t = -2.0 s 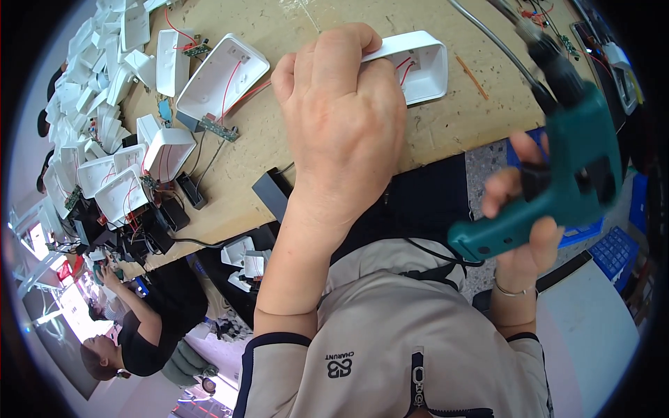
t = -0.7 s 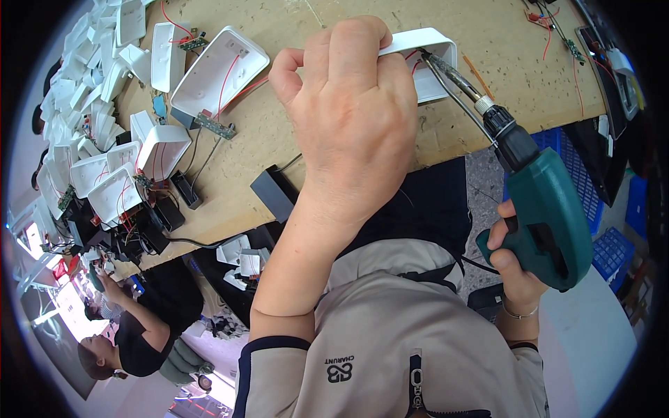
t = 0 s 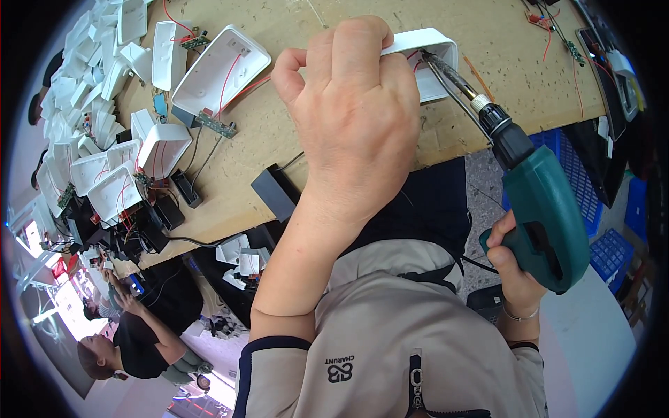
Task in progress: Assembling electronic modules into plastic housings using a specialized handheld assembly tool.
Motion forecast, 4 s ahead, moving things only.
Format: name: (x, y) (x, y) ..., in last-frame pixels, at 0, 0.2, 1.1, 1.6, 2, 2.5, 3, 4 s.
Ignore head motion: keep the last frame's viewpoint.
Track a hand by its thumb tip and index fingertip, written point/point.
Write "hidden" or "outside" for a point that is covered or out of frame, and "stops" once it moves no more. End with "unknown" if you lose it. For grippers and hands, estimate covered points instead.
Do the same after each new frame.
green soldering gun: (541, 204) (541, 203) (547, 205) (549, 229) (587, 243) (608, 240) (600, 217) (596, 183)
white plastic housing with wired module: (416, 67) (417, 67) (416, 66) (418, 65) (410, 70) (272, 249) (243, 282) (292, 300)
white plastic housing with wired module: (168, 55) (168, 55) (168, 55) (168, 55) (168, 55) (168, 55) (168, 55) outside
left hand: (393, 72)/(392, 65) (394, 73)/(391, 64) (394, 72)/(390, 63) (394, 77)/(389, 75) (403, 107)/(391, 38) (278, 309)/(228, 228) (241, 295)/(228, 269) outside
right hand: (484, 252)/(503, 212) (485, 254)/(501, 220) (486, 258)/(513, 193) (488, 285)/(520, 211) (540, 287)/(561, 210) (558, 287)/(583, 204) (548, 272)/(581, 183) (553, 240)/(576, 159)

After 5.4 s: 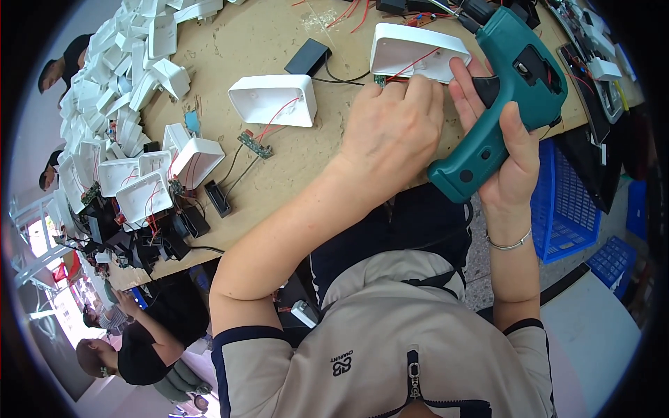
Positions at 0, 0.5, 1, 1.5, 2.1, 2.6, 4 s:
green soldering gun: (517, 78) (533, 77) (540, 78) (519, 101) (521, 104) (530, 117) (541, 231)
white plastic housing with wired module: (420, 54) (432, 43) (432, 50) (412, 89) (421, 94) (426, 99) (435, 87)
left hand: (420, 120)/(427, 91) (417, 97)/(419, 84) (426, 88)/(430, 77) (424, 139)/(438, 115) (422, 136)/(427, 126) (414, 120)/(408, 119) (433, 99)/(427, 97)
right hand: (515, 98)/(494, 55) (529, 98)/(511, 55) (544, 101)/(507, 53) (519, 130)/(483, 77) (520, 137)/(492, 83) (529, 156)/(500, 91) (499, 271)/(516, 219)

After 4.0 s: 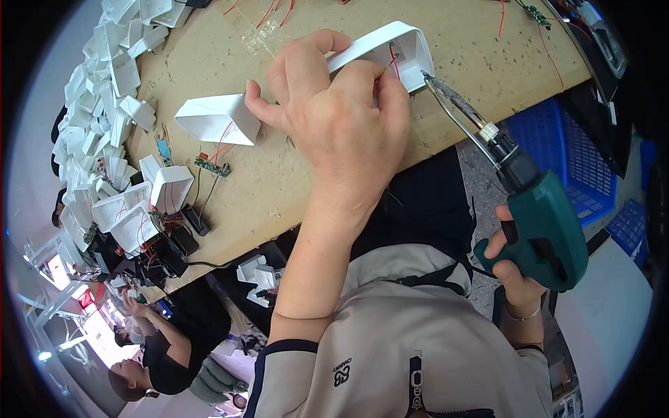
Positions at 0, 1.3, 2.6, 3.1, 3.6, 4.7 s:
green soldering gun: (544, 219) (537, 184) (547, 201) (565, 216) (560, 209) (545, 184)
white plastic housing with wired module: (387, 61) (395, 48) stops
left hand: (383, 76)/(376, 76) (391, 60)/(386, 63) (394, 60)/(386, 61) (392, 59)/(385, 58) (396, 59)/(388, 58) (394, 57)/(384, 54)
right hand: (492, 270)/(514, 205) (485, 248)/(502, 187) (484, 269)/(515, 191) (498, 270)/(533, 201) (500, 268)/(533, 195) (487, 249)/(508, 187)

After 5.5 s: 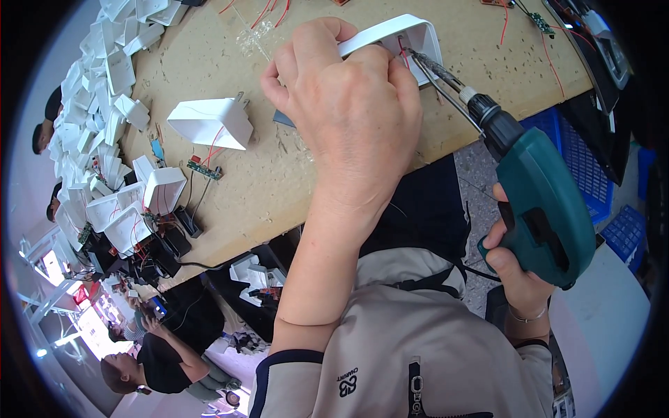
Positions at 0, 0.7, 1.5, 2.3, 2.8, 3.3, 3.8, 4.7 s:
green soldering gun: (544, 193) (578, 137) (520, 66) (544, 90) (558, 107) (584, 219) (549, 200) (547, 191)
left hand: (392, 62)/(382, 59) (388, 62)/(378, 60) (386, 61)/(373, 51) (373, 71)/(369, 67) (390, 63)/(381, 58) (390, 63)/(382, 62) (390, 63)/(380, 60) (396, 68)/(387, 63)
right hand: (482, 259)/(509, 189) (569, 206)/(535, 104) (543, 116)/(467, 37) (562, 153)/(489, 50) (559, 177)/(505, 67) (524, 283)/(540, 199) (488, 267)/(514, 195) (487, 262)/(507, 201)

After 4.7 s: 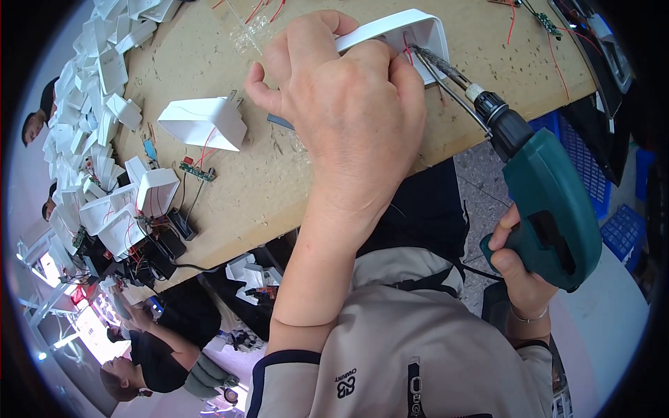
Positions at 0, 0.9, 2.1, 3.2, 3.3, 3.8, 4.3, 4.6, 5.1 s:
green soldering gun: (550, 196) (566, 220) hidden (609, 143) (605, 146) (589, 154) (336, 104) (300, 96) (324, 53)
white plastic housing with wired module: (397, 47) (398, 48) (394, 45) (196, 311) (234, 294) hidden hidden hidden hidden
white plastic housing with wired module: (204, 122) (204, 122) (204, 122) (204, 122) (204, 122) (204, 122) (203, 124) (200, 130) (226, 135)
left hand: (398, 67)/(389, 61) (396, 64)/(389, 62) (393, 63)/(383, 55) (212, 341)/(186, 283) (237, 317)/(233, 290) (235, 276)/(228, 264) (219, 157)/(216, 147) (219, 163)/(211, 149) (264, 160)/(268, 145)
right hand: (488, 267)/(509, 205) (496, 280)/(531, 203) unknown

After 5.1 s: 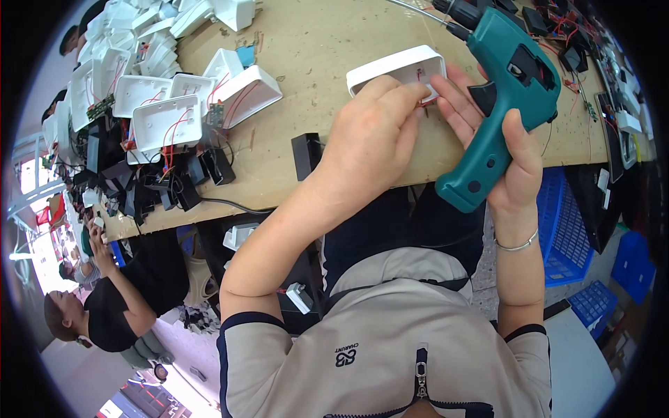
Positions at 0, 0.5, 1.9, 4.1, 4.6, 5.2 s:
green soldering gun: (514, 73) (512, 78) (581, 169) (542, 171) (540, 176) (560, 201)
white plastic housing with wired module: (397, 75) (408, 75) (420, 73) hidden hidden (414, 67)
left hand: (414, 113)/(424, 103) (410, 119)/(422, 102) (414, 70)/(414, 62) unknown
right hand: (515, 103)/(474, 63) (515, 103)/(482, 65) (551, 227)/(537, 146) (497, 218)/(516, 170) (495, 223)/(518, 167) (513, 252)/(527, 192)

